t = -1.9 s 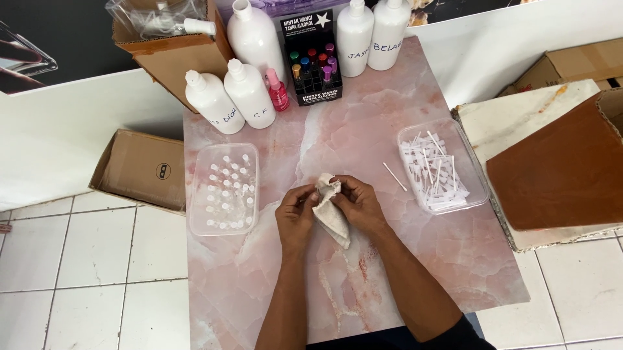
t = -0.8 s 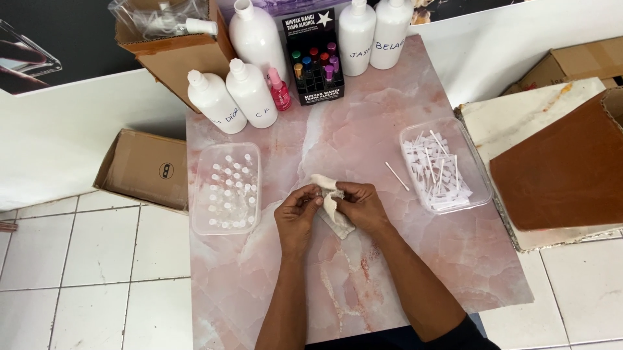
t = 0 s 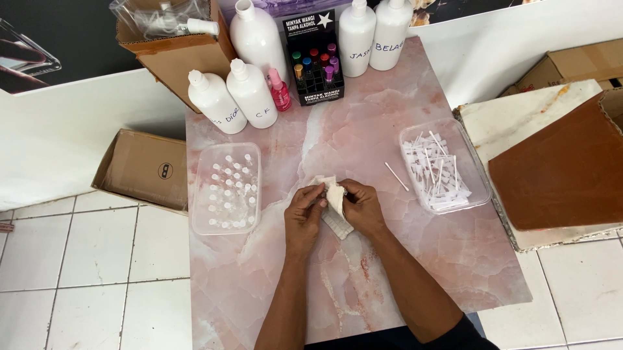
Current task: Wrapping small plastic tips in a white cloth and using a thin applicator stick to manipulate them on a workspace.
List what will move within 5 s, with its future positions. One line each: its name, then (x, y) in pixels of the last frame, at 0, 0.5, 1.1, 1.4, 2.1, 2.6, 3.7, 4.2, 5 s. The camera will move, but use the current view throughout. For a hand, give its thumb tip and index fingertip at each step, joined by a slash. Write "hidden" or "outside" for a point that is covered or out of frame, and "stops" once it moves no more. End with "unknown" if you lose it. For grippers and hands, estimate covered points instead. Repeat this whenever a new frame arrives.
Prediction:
left hand: (325, 200)/(323, 184) (334, 203)/(327, 194) (327, 202)/(318, 186) (326, 200)/(313, 187) (321, 200)/(316, 187) (341, 207)/(332, 198) (331, 209)/(332, 195) (332, 209)/(324, 192) (332, 207)/(326, 199)
right hand: (331, 194)/(325, 191) (338, 197)/(326, 190) (339, 185)/(333, 182) (329, 199)/(323, 194) (353, 192)/(342, 193) (337, 201)/(336, 193) (333, 206)/(331, 196) (339, 201)/(336, 193) (332, 207)/(331, 194)

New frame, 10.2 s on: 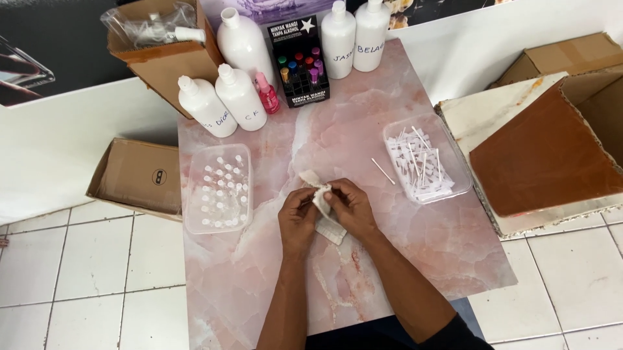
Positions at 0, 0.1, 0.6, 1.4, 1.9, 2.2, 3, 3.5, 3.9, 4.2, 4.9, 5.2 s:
off-white cloth: (324, 207) (326, 209) (322, 205) (328, 201) (327, 197) (328, 198) (323, 202) (316, 204) (321, 201) (317, 196) (327, 201) (326, 200)
right hand: (324, 194)/(320, 189) (326, 190)/(321, 189) (318, 197)/(317, 191) (331, 184)/(325, 185) (332, 184)/(325, 182) (337, 181)/(325, 181) (326, 185)/(321, 181) (316, 188)/(316, 182) (322, 184)/(323, 175) (308, 201)/(319, 179) (335, 184)/(330, 178) (326, 191)/(327, 176)

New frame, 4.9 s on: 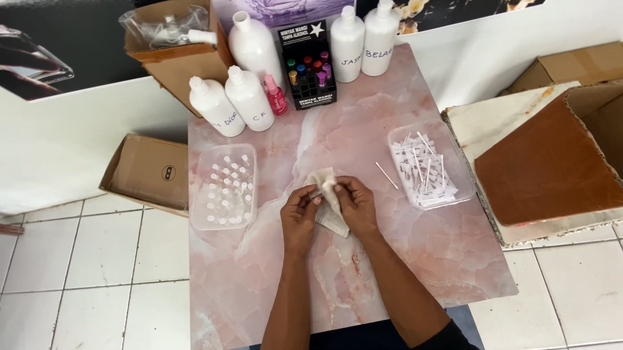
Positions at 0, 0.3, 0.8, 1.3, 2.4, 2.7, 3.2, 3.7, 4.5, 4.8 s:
right hand: (339, 186)/(334, 180) (330, 192)/(331, 177) (325, 191)/(323, 182) (324, 190)/(321, 186) (331, 178)/(320, 184) (322, 194)/(325, 189) (327, 182)/(326, 181) (326, 186)/(327, 177) (337, 174)/(329, 177) (318, 190)/(320, 183)

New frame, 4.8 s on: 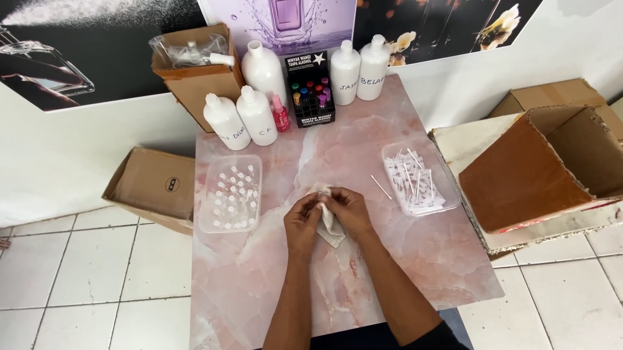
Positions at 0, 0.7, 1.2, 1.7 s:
right hand: (319, 198)/(320, 192) (350, 199)/(341, 193) (324, 194)/(321, 190) (322, 194)/(322, 190)

